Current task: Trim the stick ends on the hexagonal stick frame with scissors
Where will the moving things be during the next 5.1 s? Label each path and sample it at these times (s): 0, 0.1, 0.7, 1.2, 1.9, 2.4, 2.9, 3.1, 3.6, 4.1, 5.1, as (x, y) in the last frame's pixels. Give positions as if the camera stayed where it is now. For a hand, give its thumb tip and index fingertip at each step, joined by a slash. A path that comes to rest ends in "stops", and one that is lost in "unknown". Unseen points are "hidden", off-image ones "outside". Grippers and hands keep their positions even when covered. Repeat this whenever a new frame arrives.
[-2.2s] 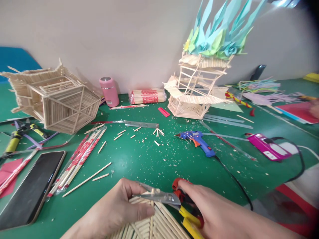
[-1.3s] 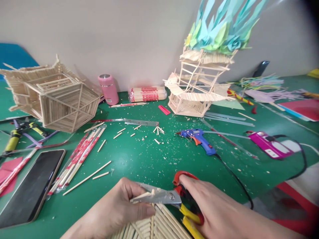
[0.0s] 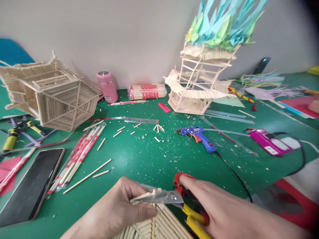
flat hexagonal stick frame: (153, 230) (153, 231) (153, 229) (152, 230) outside (151, 237) (153, 233) (152, 229) (152, 219) (151, 218) (153, 202)
red and yellow handled scissors: (184, 202) (184, 203) (182, 200) (182, 197) (178, 195) (179, 196) (179, 189) (177, 176) (186, 160) (185, 159) (183, 154)
left hand: (157, 213)/(148, 228) (159, 215)/(141, 225) (163, 218)/(133, 216) (163, 221)/(138, 216) (163, 231)/(153, 231) (160, 221)/(148, 225) (164, 223)/(142, 220) (163, 215)/(150, 219) (157, 192)/(155, 193) (156, 195)/(155, 198) (146, 170)/(149, 170)
right hand: (193, 219)/(180, 200) (195, 218)/(182, 199) (186, 217)/(184, 198) (192, 213)/(180, 192) (187, 200)/(178, 184) (190, 206)/(182, 189) (184, 197)/(181, 184) (179, 178)/(179, 171) (181, 164)/(185, 162) (183, 164)/(185, 159) (158, 175)/(158, 181)

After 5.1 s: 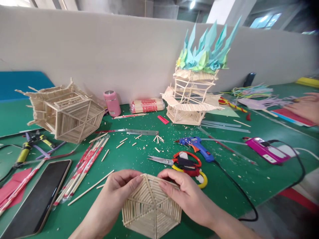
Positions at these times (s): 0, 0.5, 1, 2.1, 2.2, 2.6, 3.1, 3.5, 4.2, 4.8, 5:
flat hexagonal stick frame: (154, 206) (153, 202) (152, 198) (148, 198) (148, 197) (147, 189) (136, 164) (135, 164) (145, 160) (145, 160) (138, 156)
left hand: (147, 175)/(149, 177) (144, 170)/(149, 173) (143, 178)/(144, 178) (143, 178)/(142, 180) (142, 177)/(141, 179) (145, 174)/(145, 179) (135, 185)/(147, 176) (137, 185)/(149, 178) (137, 192)/(134, 168) (140, 165)/(142, 163) (137, 162)/(137, 157)
right hand: (158, 180)/(158, 188) (157, 177)/(158, 184) (159, 170)/(157, 177) (215, 126)/(216, 141) (237, 122)/(243, 141) (207, 142)/(212, 140) (159, 165)/(161, 186) (154, 170)/(165, 182) (158, 167)/(158, 175) (166, 164)/(157, 166) (157, 182)/(150, 178)

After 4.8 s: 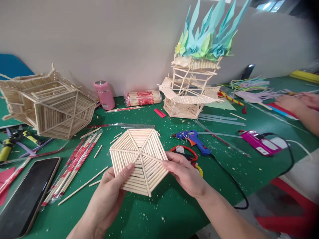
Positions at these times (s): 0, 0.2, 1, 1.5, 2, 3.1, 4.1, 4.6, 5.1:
flat hexagonal stick frame: (140, 158) (132, 153) (128, 151) (128, 156) (137, 167) (150, 165) (151, 221) (149, 213) (135, 199)
left hand: (133, 163)/(136, 161) (131, 160)/(132, 154) (130, 160)/(129, 155) (128, 164)/(130, 160) (133, 173)/(138, 170) unknown
right hand: (163, 162)/(153, 164) (152, 182)/(145, 177) (183, 144)/(183, 154) (192, 140)/(192, 154) (155, 163)/(149, 151) (165, 161)/(159, 149) (151, 173)/(153, 182) (165, 154)/(164, 161) (188, 166)/(184, 156)

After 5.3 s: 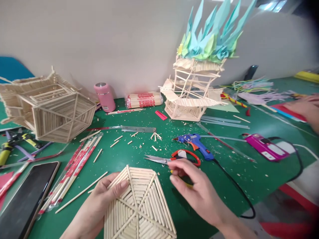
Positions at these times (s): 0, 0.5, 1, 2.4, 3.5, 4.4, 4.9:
flat hexagonal stick frame: (138, 208) (141, 208) (136, 211) (125, 214) (142, 215) (137, 176) (144, 190)
red and yellow handled scissors: (175, 163) (175, 163) (175, 163) (175, 163) hidden (162, 174) (172, 173)
left hand: (131, 179)/(134, 177) (134, 183)/(137, 182) (130, 185)/(135, 186) (118, 188)/(122, 187) (136, 189)/(140, 195) (144, 191)/(148, 177) (143, 179)/(135, 152)
right hand: (175, 174)/(169, 166) (162, 177)/(164, 187) (178, 158)/(173, 163) (185, 159)/(182, 164) unknown

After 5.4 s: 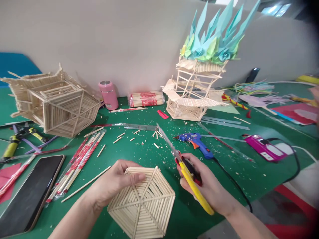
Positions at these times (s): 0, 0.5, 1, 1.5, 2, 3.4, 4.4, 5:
flat hexagonal stick frame: (142, 201) (140, 214) (141, 219) (146, 229) (150, 238) (145, 230) (132, 185) (144, 178)
red and yellow handled scissors: (185, 167) (189, 194) (192, 199) (201, 213) (202, 219) (195, 210) (180, 192) (187, 189)
left hand: (148, 176)/(147, 180) (144, 191)/(144, 197) (147, 198)/(146, 206) (153, 214)/(149, 231) (158, 220)/outside (151, 213)/(147, 226) (148, 195)/(151, 171) (137, 201)/(154, 175)
right hand: (175, 177)/(176, 163) (195, 213)/(185, 181) (198, 225)/(188, 192) (211, 229)/(199, 207) (218, 230)/(201, 215) (201, 220)/(189, 202) (180, 215)/(177, 201) (184, 209)/(186, 191)

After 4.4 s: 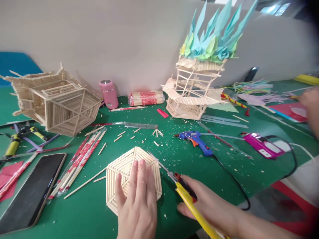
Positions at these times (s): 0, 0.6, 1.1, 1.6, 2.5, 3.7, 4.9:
flat hexagonal stick frame: (134, 181) (146, 173) (151, 204) (154, 214) (161, 231) (163, 237) (151, 210)
red and yellow handled scissors: (181, 187) (187, 184) (199, 185) (198, 193) (191, 202) (193, 203) (184, 162)
left hand: (149, 190)/(153, 167) (138, 195)/(156, 170) (147, 204)/(158, 187) unknown
right hand: (181, 209)/(178, 196) (185, 203)/(186, 186) (201, 204)/(201, 182) (207, 222)/(199, 191) (201, 219)/(189, 198) (200, 214)/(191, 199) (185, 167)/(185, 160)

